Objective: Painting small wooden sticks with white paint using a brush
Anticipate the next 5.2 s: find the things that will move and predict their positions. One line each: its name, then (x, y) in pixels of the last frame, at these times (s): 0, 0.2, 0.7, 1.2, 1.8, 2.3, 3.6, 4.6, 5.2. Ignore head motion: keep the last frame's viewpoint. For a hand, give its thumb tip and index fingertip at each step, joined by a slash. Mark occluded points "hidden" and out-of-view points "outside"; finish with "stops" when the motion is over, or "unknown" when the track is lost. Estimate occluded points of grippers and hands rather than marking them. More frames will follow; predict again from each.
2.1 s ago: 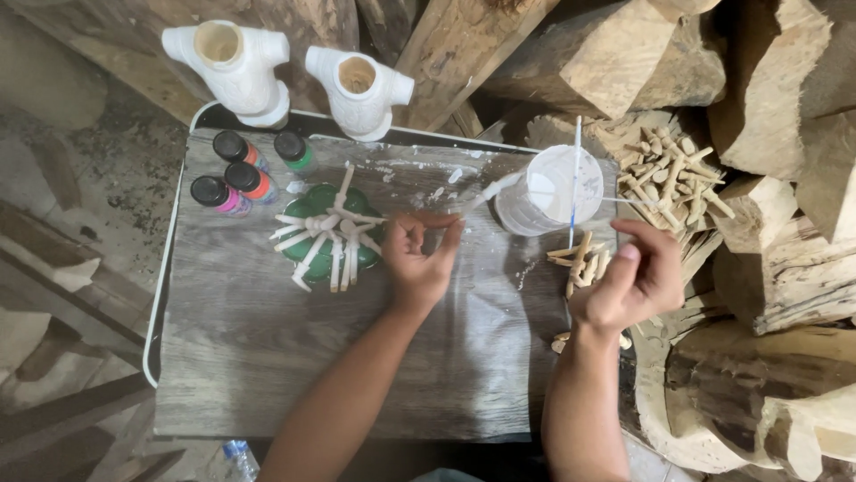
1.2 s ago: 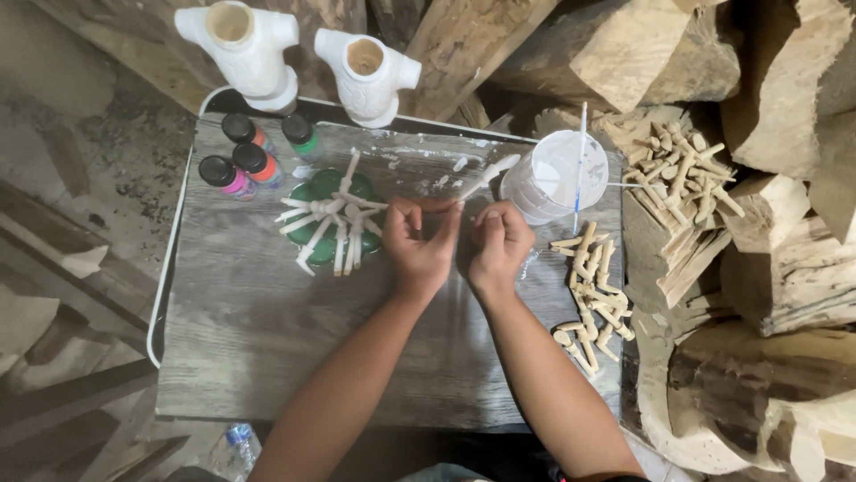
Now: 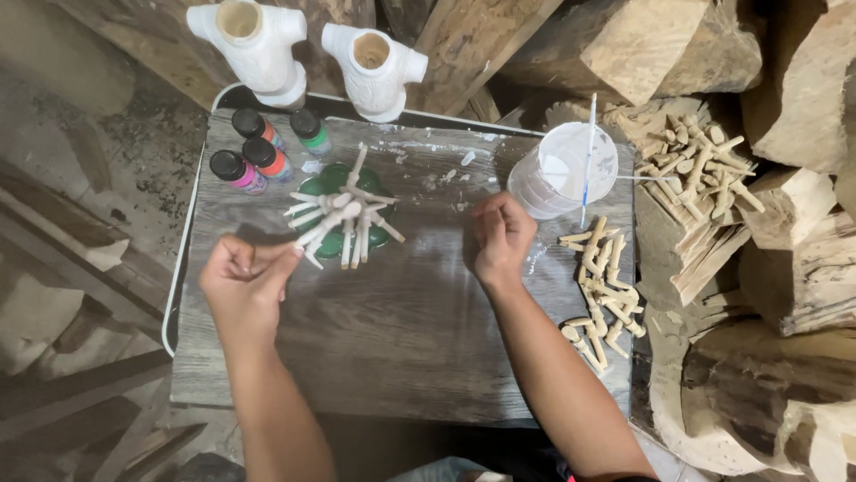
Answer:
white-painted wooden stick: (328, 225) (320, 243) (320, 246) (324, 246) stops
left hand: (297, 250)/(251, 268) (292, 270)/(249, 290) (296, 274)/(254, 301) (306, 278)/(268, 305) (327, 276)/(303, 296) (331, 286)/(307, 292) (462, 225)/(460, 205) (455, 227)/(462, 211) (460, 233)/(468, 220)
right hand: (487, 204)/(470, 214) (488, 204)/(470, 214) (487, 204)/(470, 214) (487, 202)/(469, 214) (484, 202)/(467, 214) (485, 202)/(467, 213) (479, 204)/(465, 208) (519, 290)/(512, 277) (578, 272)/(575, 249)

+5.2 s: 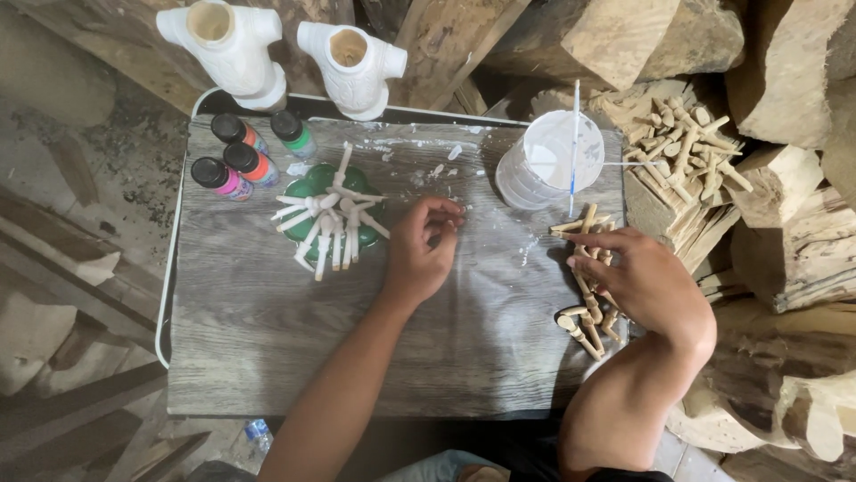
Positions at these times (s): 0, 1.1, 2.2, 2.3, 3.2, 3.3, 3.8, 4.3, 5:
small L-shaped wooden stick: (587, 222) (589, 247) (479, 242) (479, 240) (476, 229) stops
thin blue-handled paintbrush: (574, 147) (574, 147) (574, 147) (574, 147) (574, 147) (574, 147) (578, 154) (603, 173) (588, 166)
left hand: (453, 230)/(459, 216) (450, 229)/(458, 217) (461, 241)/(468, 229) (464, 242)/(469, 233) (458, 232)/(465, 224) stops
right hand: (572, 262)/(568, 239) (583, 268)/(581, 248) (510, 259)/(501, 242) (509, 259)/(499, 239) (577, 246)/(596, 245) (574, 235)/(589, 215) (569, 221)/(567, 198) (650, 191)/(640, 185) (594, 166)/(592, 156)

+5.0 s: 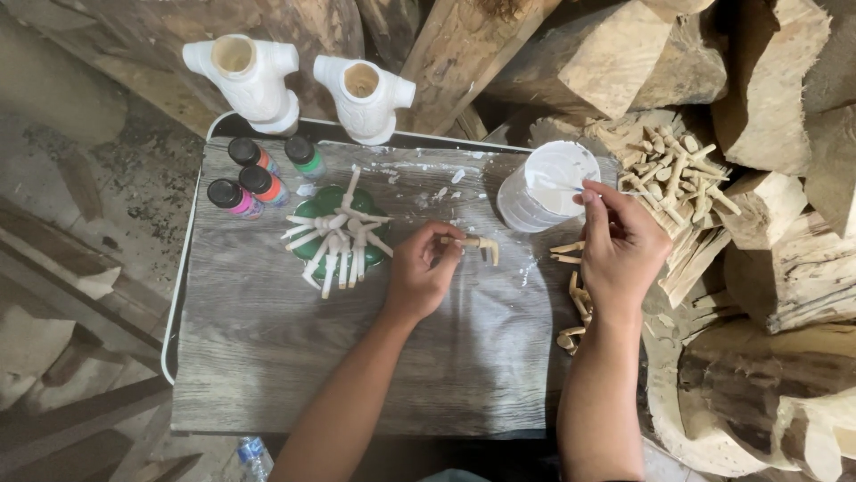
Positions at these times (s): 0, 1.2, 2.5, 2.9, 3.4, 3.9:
small L-shaped wooden stick: (479, 244) (478, 236) (460, 233) (458, 228) stops
thin blue-handled paintbrush: (583, 191) (623, 182) (653, 189) (635, 180) (619, 184) (547, 224)
left hand: (460, 246)/(464, 239) (466, 249)/(465, 232) (447, 238)/(464, 217) (455, 240)/(460, 222) (453, 239)/(458, 229) (449, 239)/(451, 226)
right hand: (589, 192)/(587, 183) (668, 201)/(662, 197) (704, 199)/(697, 208) (674, 199)/(675, 197) (662, 209)/(664, 209) (576, 222)/(577, 223)

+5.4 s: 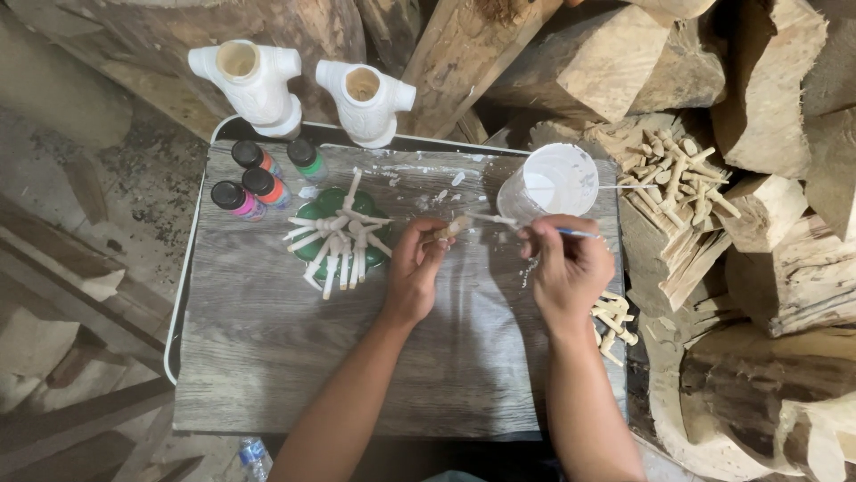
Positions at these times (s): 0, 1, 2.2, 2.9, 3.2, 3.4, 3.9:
thin blue-handled paintbrush: (532, 226) (529, 222) (528, 219) (531, 219) (506, 246) (514, 235) (527, 224)
right hand: (543, 223)/(540, 227) (549, 213)/(542, 219) (546, 210)/(540, 217) (547, 209)/(541, 216) (515, 242)/(514, 248) (532, 228)/(526, 232) (545, 214)/(537, 221)

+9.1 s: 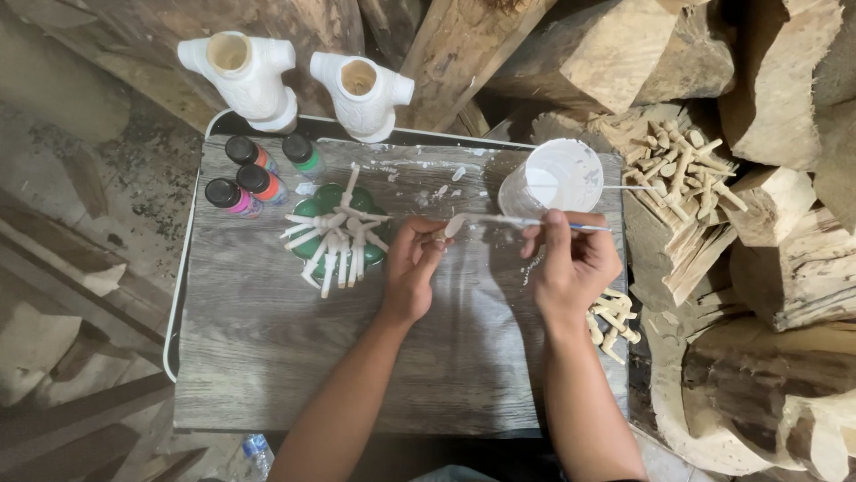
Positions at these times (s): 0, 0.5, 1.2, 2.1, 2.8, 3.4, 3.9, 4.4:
thin blue-handled paintbrush: (535, 222) (523, 234) (525, 231) (531, 233) (532, 230) (523, 245) (520, 247) (529, 245)
right hand: (557, 212)/(549, 220) (536, 222)/(532, 231) (540, 221)/(530, 228) (545, 221)/(540, 230) (549, 217)/(543, 224) (535, 239)/(530, 246) (527, 240)/(524, 250) (542, 241)/(535, 247)

